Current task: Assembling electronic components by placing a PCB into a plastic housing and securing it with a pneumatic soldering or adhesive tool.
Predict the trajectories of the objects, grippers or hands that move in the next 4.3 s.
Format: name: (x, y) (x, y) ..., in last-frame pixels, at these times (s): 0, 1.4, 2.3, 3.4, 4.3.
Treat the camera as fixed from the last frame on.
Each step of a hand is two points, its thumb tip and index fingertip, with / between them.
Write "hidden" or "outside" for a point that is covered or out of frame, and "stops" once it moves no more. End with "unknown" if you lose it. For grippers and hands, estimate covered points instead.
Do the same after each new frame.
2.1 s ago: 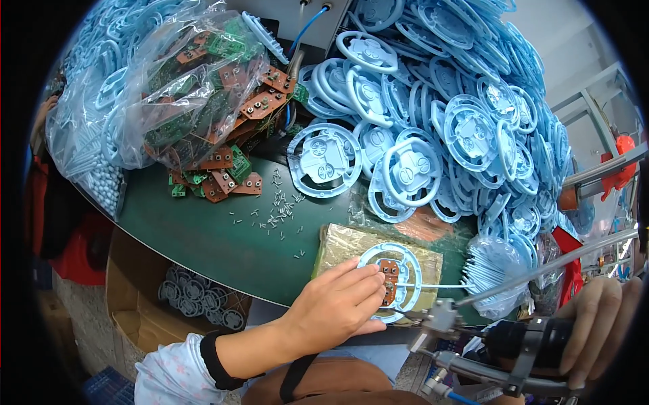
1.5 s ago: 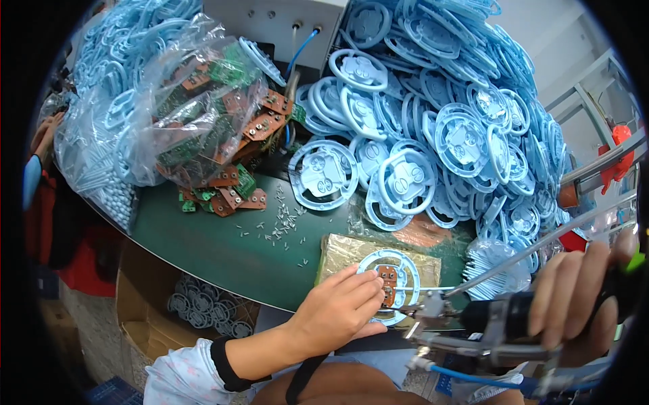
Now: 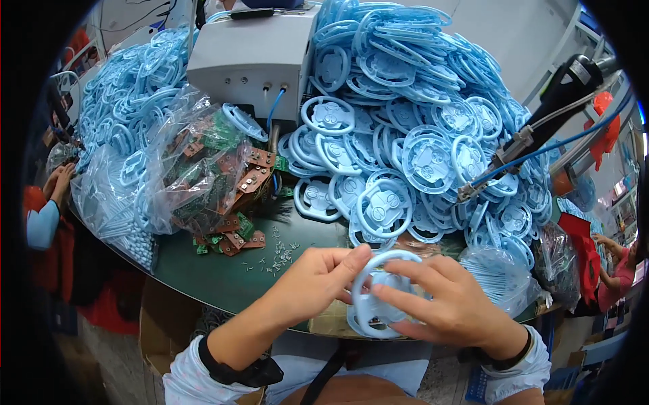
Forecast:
light blue wheel-shaped housing with circuit board and rod: (373, 304) (384, 330) (368, 315) (376, 303) (379, 302)
light blue wheel-shaped cover: (386, 294) (376, 325) (350, 320) hidden hidden
black pneumatic screwdriver: (537, 124) (537, 124) (537, 124) (474, 301) (427, 352)
left hand: (364, 253)/(376, 275) (367, 344)/(361, 325) (345, 334)/(349, 297) (359, 331)/(386, 279) (361, 329)/(385, 279)
right hand: (402, 325)/(379, 291) (391, 348)/(387, 332) (381, 327)/(383, 313) (571, 276)/(558, 272) (537, 395)/(639, 216)

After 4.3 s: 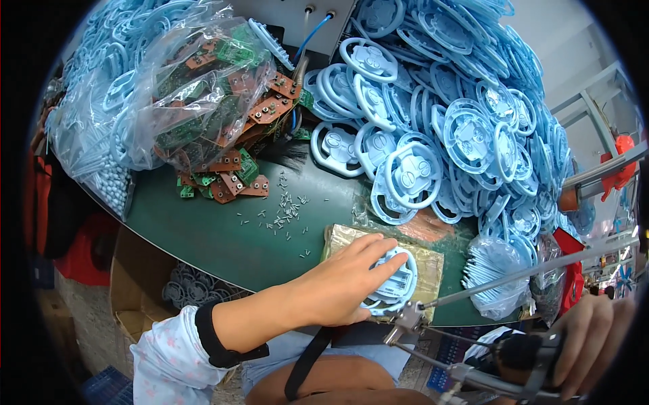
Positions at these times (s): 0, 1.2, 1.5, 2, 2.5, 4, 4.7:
light blue wheel-shaped housing with circuit board and rod: (389, 280) (388, 280) (393, 281) (369, 277) (368, 273) (377, 279) (373, 279)
black pneumatic screwdriver: (517, 356) (487, 332) (479, 316) (540, 288) (527, 251) (533, 285) (515, 270)
left hand: (363, 308)/(401, 255) (365, 308)/(404, 256) (367, 309)/(406, 255) (361, 313)/(404, 293) (379, 305)/(403, 280) (375, 320)/(397, 300) (371, 316)/(394, 301)

